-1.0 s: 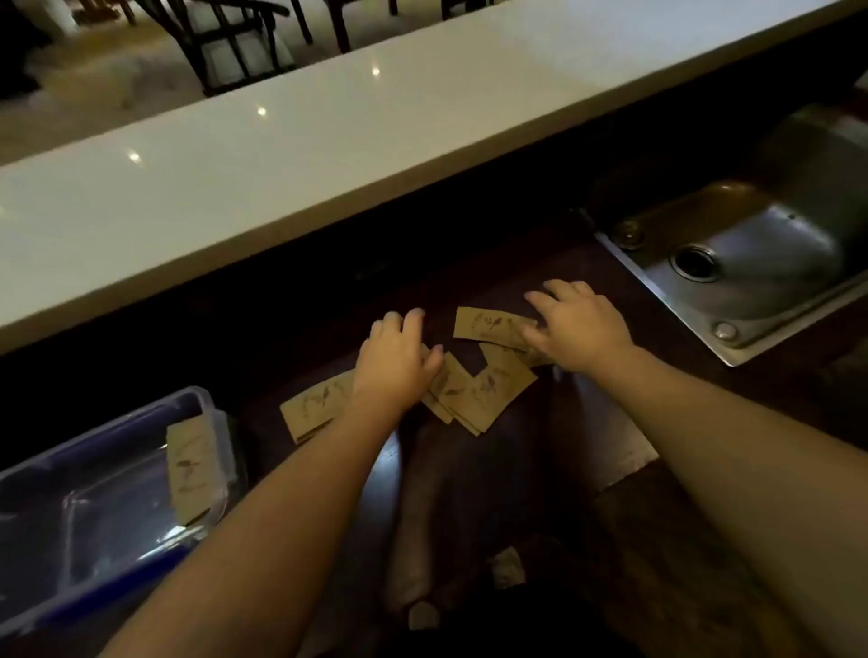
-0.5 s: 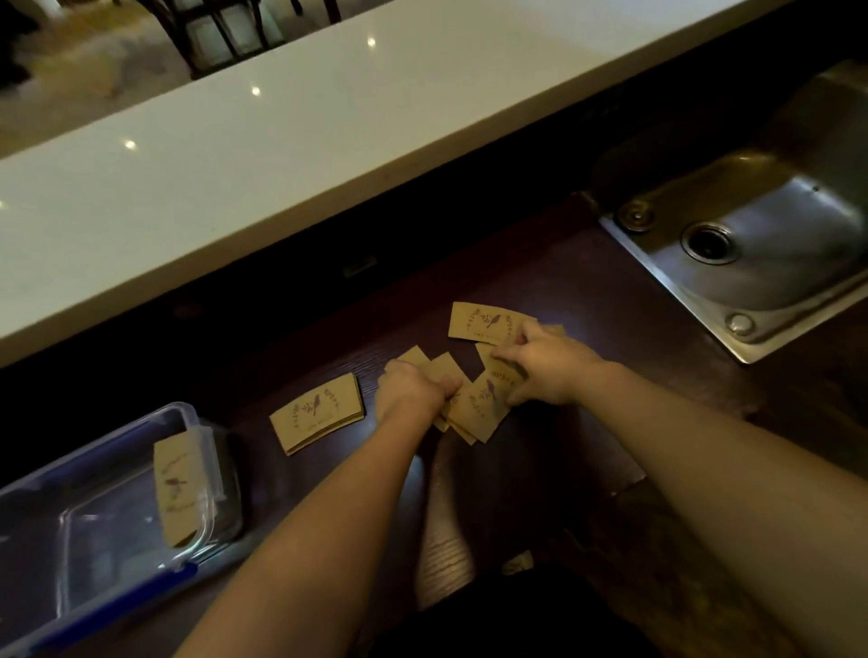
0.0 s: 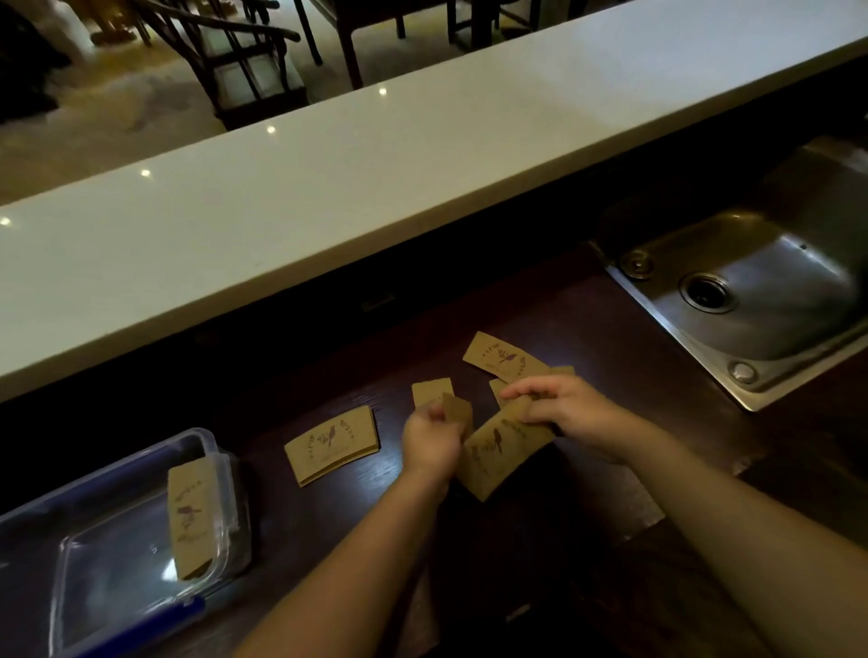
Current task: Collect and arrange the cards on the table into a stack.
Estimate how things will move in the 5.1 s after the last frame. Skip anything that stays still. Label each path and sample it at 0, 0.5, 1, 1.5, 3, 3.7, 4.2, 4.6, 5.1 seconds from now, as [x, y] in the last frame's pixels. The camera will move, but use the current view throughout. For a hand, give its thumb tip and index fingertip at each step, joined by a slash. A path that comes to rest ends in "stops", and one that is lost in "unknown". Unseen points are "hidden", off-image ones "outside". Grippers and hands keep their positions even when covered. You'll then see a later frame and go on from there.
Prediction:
stack of brown cards: [461, 431] [461, 515] [407, 501] [398, 487] [395, 486] [375, 512] [344, 509] [378, 509] [357, 518]
brown printed card: [502, 445] [467, 497] hidden hidden hidden hidden hidden hidden hidden
brown printed card: [505, 360] [505, 360] [504, 360] [489, 346] hidden hidden hidden hidden hidden
brown printed card: [529, 385] [529, 385] [529, 385] [529, 385] [500, 393] hidden hidden hidden hidden
brown printed card: [433, 400] [433, 400] [433, 400] [433, 400] [433, 400] [442, 420] [446, 416] [393, 478] hidden
left hand: [464, 424]/[462, 414] [453, 452]/[487, 454] [404, 488]/[420, 459] [386, 470]/[406, 451] [389, 476]/[404, 455] [377, 502]/[389, 471] [333, 487]/[351, 473] [371, 455]/[398, 452] [360, 518]/[374, 485]
right hand: [516, 416]/[496, 394] [458, 443]/[452, 416] [519, 363]/[548, 357] [522, 345]/[510, 338] [513, 363]/[503, 355] [427, 428]/[442, 363] [459, 402]/[457, 395] [402, 457]/[404, 436] [383, 483]/[369, 473]

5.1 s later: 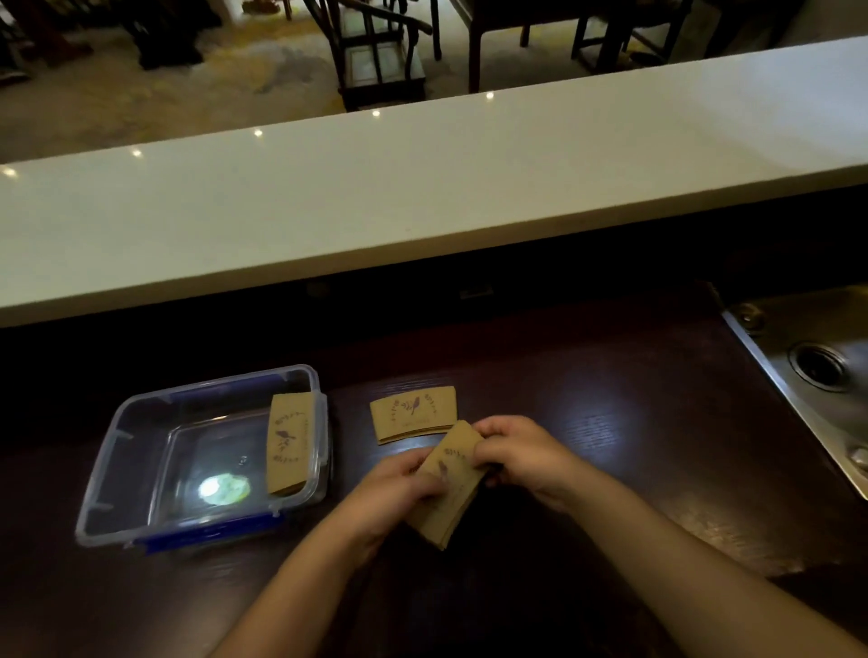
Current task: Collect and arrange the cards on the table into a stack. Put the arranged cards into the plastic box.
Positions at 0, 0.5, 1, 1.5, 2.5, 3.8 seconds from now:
stack of brown cards: [446, 484] [413, 402] [412, 411] [431, 427] [443, 418] [206, 456]
left hand: [446, 486]/[460, 460] [386, 410]/[359, 397] [398, 420]/[365, 401] [409, 447]/[397, 399] [430, 462]/[396, 427] [196, 449]/[202, 447]
right hand: [469, 461]/[456, 448] [435, 402]/[439, 399] [428, 417]/[431, 402] [452, 442]/[446, 383] [469, 427]/[466, 382] [308, 429]/[311, 418]

